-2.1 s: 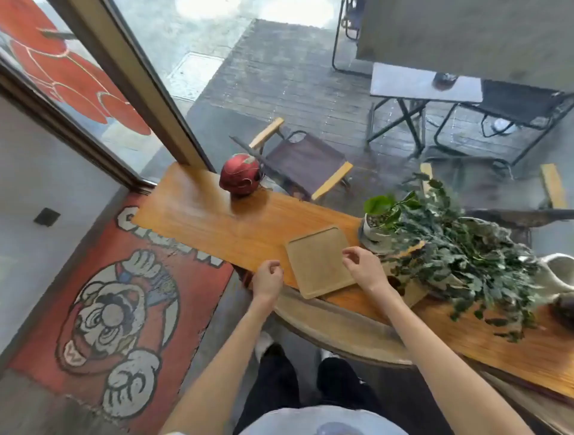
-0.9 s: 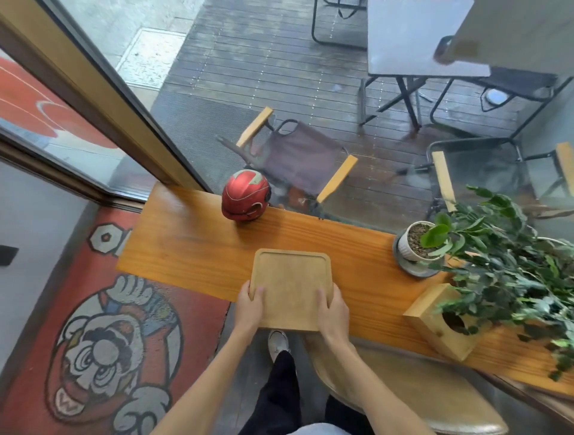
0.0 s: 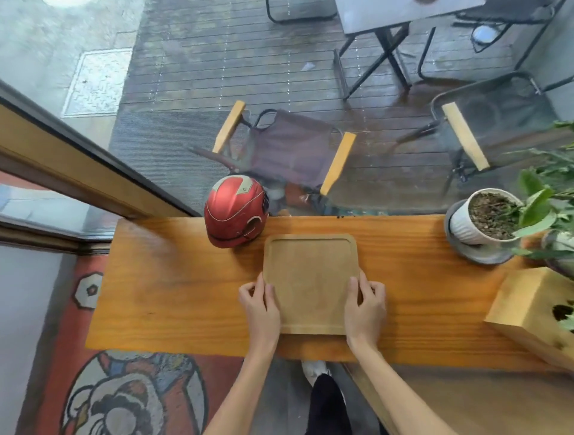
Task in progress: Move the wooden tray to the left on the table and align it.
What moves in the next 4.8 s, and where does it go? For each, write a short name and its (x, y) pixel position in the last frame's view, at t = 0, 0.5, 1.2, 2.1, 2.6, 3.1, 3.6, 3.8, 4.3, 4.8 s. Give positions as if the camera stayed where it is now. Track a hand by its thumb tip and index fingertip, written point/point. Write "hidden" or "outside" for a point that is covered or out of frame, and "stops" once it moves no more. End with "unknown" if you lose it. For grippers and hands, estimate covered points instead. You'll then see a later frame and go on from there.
square wooden tray: (310, 283) (309, 281) (312, 266) (308, 262) stops
left hand: (268, 286)/(260, 271) (295, 321)/(275, 286) (294, 313)/(276, 277) (291, 315)/(273, 273) (292, 313)/(272, 271) stops
right hand: (354, 281)/(364, 272) (331, 317)/(347, 279) (328, 314)/(344, 276) (328, 311)/(340, 268) stops

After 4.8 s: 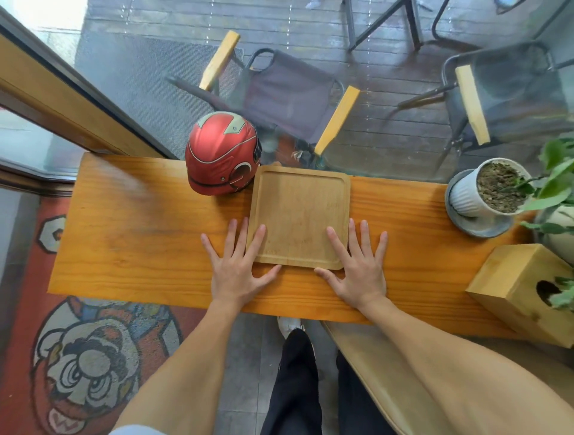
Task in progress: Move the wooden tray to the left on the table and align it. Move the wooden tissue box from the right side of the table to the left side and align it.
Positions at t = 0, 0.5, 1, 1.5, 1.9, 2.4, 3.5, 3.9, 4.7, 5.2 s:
wooden tissue box with oval hole: (526, 292) (526, 292) (526, 292) (521, 297) (494, 292) (372, 317) (74, 356) (43, 282) (77, 263) (88, 267)
left hand: (278, 268)/(260, 227) (265, 272)/(257, 227) (412, 305)/(407, 311) (564, 312)/(517, 297) (529, 305)/(506, 316) (384, 387)/(355, 370) outside outside (6, 261)/(18, 235) (13, 264)/(27, 240)
right hand: (317, 268)/(332, 231) (346, 274)/(345, 240) outside/(551, 325) outside/(567, 303) outside/(556, 292) (434, 378)/(427, 319) (12, 405)/(49, 358) outside/(30, 229) (26, 252)/(77, 238) (40, 257)/(91, 245)

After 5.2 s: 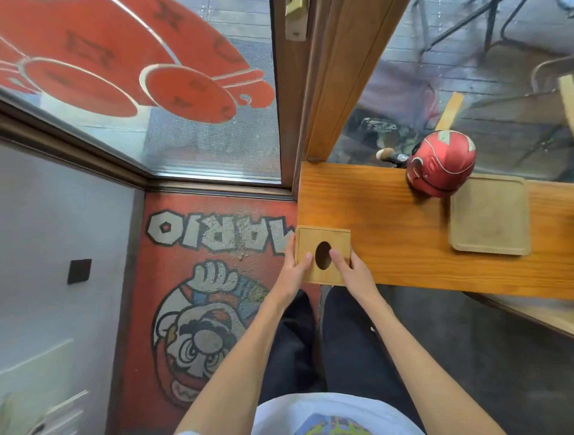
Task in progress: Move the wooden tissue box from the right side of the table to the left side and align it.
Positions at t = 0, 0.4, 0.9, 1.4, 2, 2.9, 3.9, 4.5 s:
left hand: (314, 253)/(296, 235) (308, 250)/(286, 237) (312, 256)/(309, 250) (308, 259)/(307, 248) (317, 262)/(296, 240) (315, 259)/(305, 247) (312, 270)/(302, 254) (310, 287)/(308, 276)
right hand: (331, 248)/(337, 238) (328, 275)/(348, 242) (328, 283)/(348, 256) (337, 286)/(349, 261) (332, 282)/(351, 252) (333, 279)/(350, 253) (329, 275)/(338, 263) (346, 283)/(348, 269)

